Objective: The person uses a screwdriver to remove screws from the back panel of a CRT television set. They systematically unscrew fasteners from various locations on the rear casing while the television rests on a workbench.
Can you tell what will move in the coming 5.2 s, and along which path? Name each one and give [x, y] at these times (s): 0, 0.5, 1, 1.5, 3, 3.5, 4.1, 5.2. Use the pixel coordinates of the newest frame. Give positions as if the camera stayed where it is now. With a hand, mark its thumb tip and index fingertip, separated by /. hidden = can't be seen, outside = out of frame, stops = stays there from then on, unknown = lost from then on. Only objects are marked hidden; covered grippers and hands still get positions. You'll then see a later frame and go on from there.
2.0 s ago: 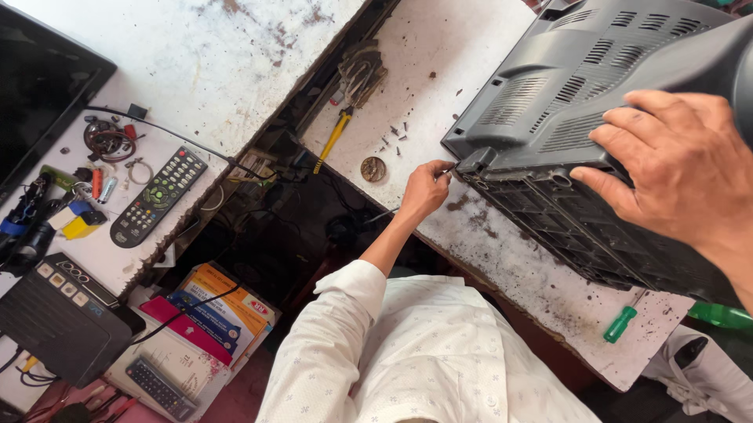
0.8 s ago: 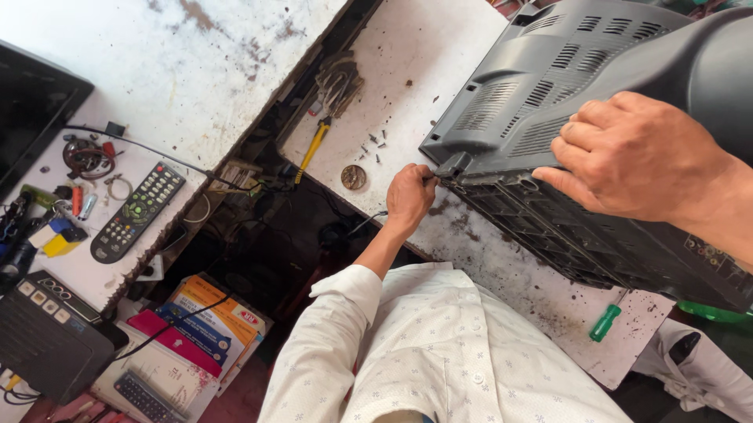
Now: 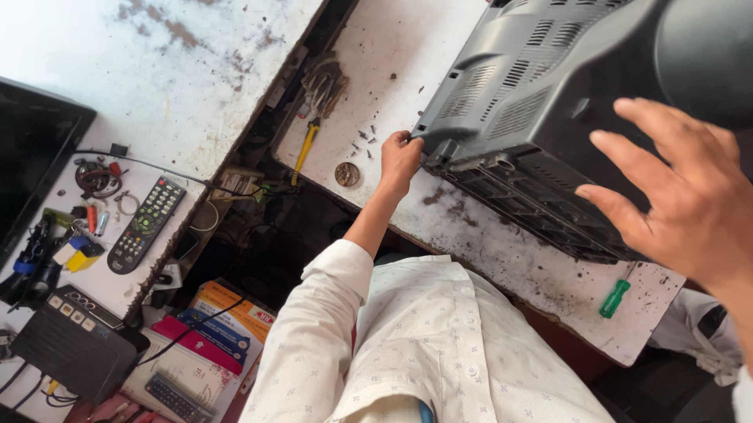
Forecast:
black power cord: [388, 197] [400, 186] [405, 181] [421, 185] [442, 190] [435, 202] stops
left hand: [419, 143]/[412, 134] [404, 124]/[403, 127] [415, 107]/[410, 127] [419, 114]/[413, 125] [424, 118]/[415, 131] [417, 148]/[419, 121] [422, 119]/[417, 112] [414, 123]/[412, 114]
right hand: [587, 195]/[606, 144] [425, 222]/[425, 214] [400, 188]/[390, 193] [421, 190]/[410, 188] [445, 196]/[433, 191] [475, 220]/[474, 210] [622, 264]/[633, 259] [605, 252]/[598, 247]

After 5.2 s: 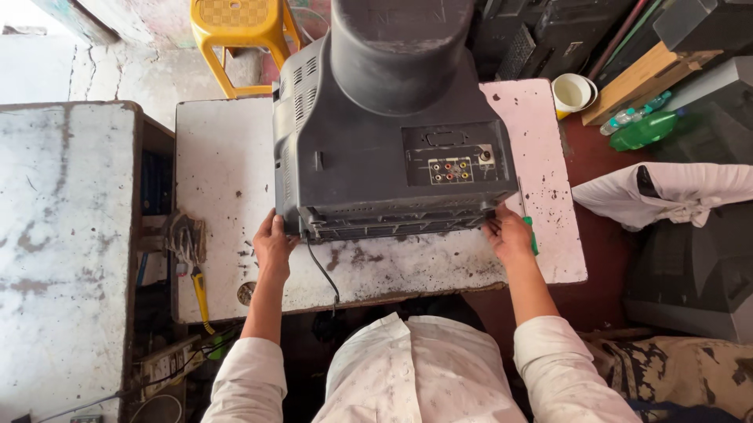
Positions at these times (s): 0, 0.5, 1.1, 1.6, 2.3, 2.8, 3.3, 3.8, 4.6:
green-handled screwdriver: [528, 224] [528, 224] [528, 224] [528, 224] [528, 224] [528, 224] [532, 222] [536, 219] [631, 245]
left hand: [278, 217]/[276, 209] [309, 240]/[320, 242] [307, 232]/[319, 248] [299, 241]/[306, 246] [273, 202]/[287, 209] [280, 226]/[276, 212] [288, 201]/[282, 192] [274, 298]/[267, 294] [261, 263]/[259, 261]
right hand: [499, 205]/[493, 204] [497, 202]/[488, 208] [496, 208]/[489, 215] [519, 236]/[535, 225] [504, 201]/[493, 204] [492, 198]/[487, 206] [499, 192]/[500, 189] [528, 225]/[545, 218] [646, 223]/[641, 219]

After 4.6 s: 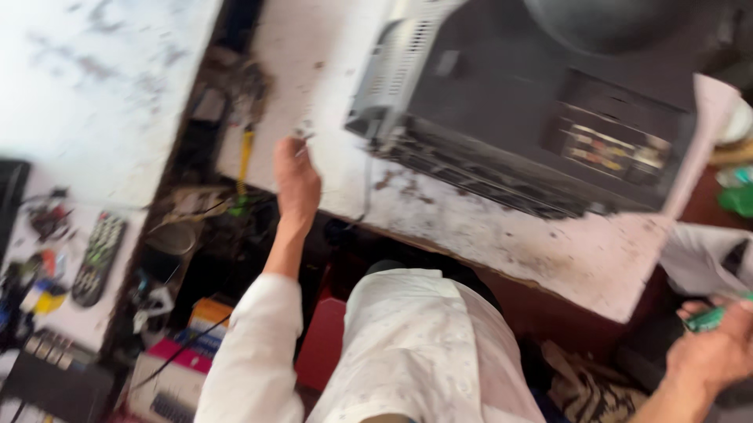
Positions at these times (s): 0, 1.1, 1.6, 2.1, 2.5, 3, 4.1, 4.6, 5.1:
green-handled screwdriver: [701, 321] [712, 329] [684, 273] [670, 248] [670, 248] [670, 248] [670, 248] [670, 248] [637, 259]
small dark screw: [301, 149] [585, 267] hidden hidden hidden hidden hidden hidden [552, 252]
left hand: [307, 152]/[305, 149] [576, 261]/[580, 258] [545, 248]/[549, 242] [566, 210]/[559, 213] [563, 206]/[553, 213] [572, 203]/[560, 210] [572, 200]/[562, 210] [550, 230]/[554, 227] [561, 234]/[556, 241]
right hand: [732, 307]/[728, 300] [689, 333]/[700, 324] [645, 277]/[658, 268] [603, 214]/[600, 205] [571, 197]/[565, 196] [568, 194]/[563, 196] [576, 196]/[570, 198] [601, 233]/[598, 227] [620, 277]/[638, 281]

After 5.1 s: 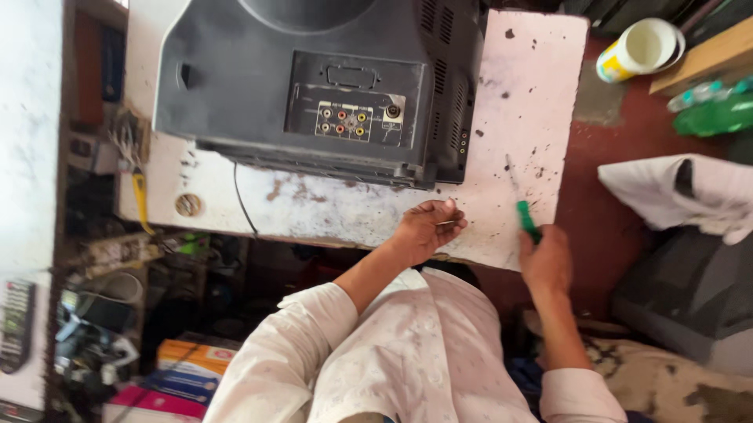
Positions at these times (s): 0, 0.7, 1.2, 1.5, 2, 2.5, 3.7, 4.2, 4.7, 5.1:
green-handled screwdriver: [524, 210] [579, 199] [560, 192] [548, 172] [496, 151] [482, 148] [473, 161] [482, 163] stops
small dark screw: [447, 222] [483, 197] [480, 195] [485, 172] hidden hidden hidden hidden hidden hidden
left hand: [450, 203]/[450, 210] [468, 190]/[477, 195] [471, 190]/[478, 192] [460, 188]/[471, 194] [449, 207]/[451, 207] [451, 203]/[453, 202] unknown
right hand: [523, 232]/[542, 231] [605, 206]/[613, 194] [557, 196]/[595, 183] [543, 181]/[582, 163] [491, 163]/[512, 139] [472, 168]/[484, 124] [494, 150]/[512, 154] [505, 150]/[530, 160] [509, 150]/[534, 161] [510, 142]/[531, 151]

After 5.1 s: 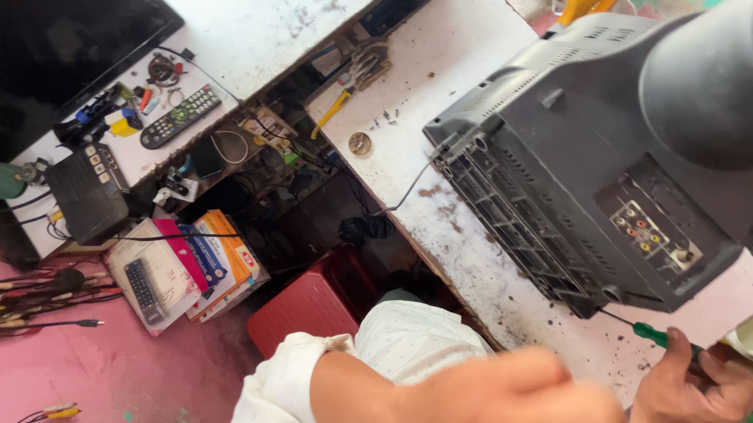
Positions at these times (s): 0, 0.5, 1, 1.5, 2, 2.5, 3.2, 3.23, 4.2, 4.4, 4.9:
green-handled screwdriver: [647, 333] [643, 337] [642, 332] [647, 328] [645, 326] [647, 325] [639, 325] [641, 322] [646, 314] [643, 324] [638, 324]
left hand: outside [385, 148]/[386, 142] [391, 110]/[394, 110] [394, 99]/[396, 98] [419, 129]/[420, 127] [416, 126]/[416, 125] [416, 126]/[416, 125] [417, 126]/[416, 125] [415, 127]/[419, 127] [416, 129]/[420, 129] [416, 134]/[420, 126]
right hand: [679, 335]/[698, 361] [673, 350]/[686, 358] [662, 347]/[675, 365] [662, 325]/[683, 355] [666, 316]/[683, 350] [668, 330]/[679, 353] [663, 324]/[672, 349] [659, 322]/[673, 342] [658, 315]/[674, 331] [669, 321]/[675, 345] [662, 334]/[673, 350]

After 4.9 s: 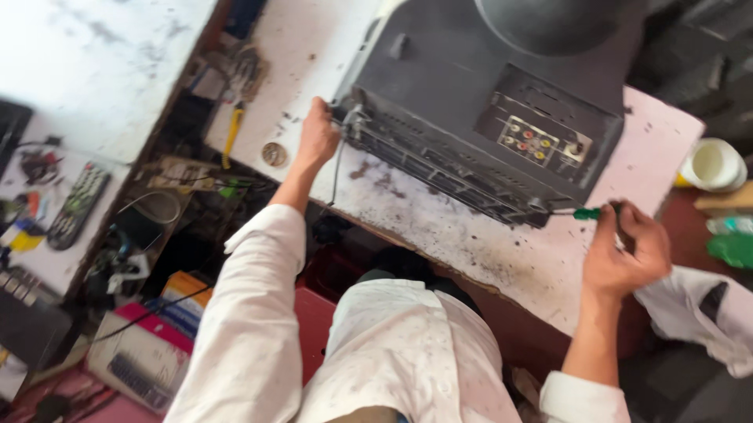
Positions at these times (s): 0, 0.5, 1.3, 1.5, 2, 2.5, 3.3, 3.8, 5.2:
green-handled screwdriver: [585, 214] [583, 217] [654, 258] [486, 231] [344, 153] [294, 128] [296, 74] [310, 69] [309, 64]
small dark screw: hidden hidden hidden hidden [326, 166] [309, 145] [269, 71] [286, 67] [288, 60]
left hand: [326, 120]/[327, 110] [326, 113]/[324, 107] [342, 212]/[345, 204] [371, 215]/[372, 206] [317, 167]/[324, 164] [302, 144]/[309, 142] [331, 113]/[335, 120] [341, 108]/[343, 124] [336, 110]/[341, 123]
right hand: [608, 214]/[621, 225] [599, 207]/[617, 224] [651, 256]/[716, 253] [504, 229]/[565, 218] [355, 152]/[383, 132] [304, 134]/[322, 111] [307, 78]/[310, 55] [318, 72]/[322, 48] [316, 70]/[318, 46]

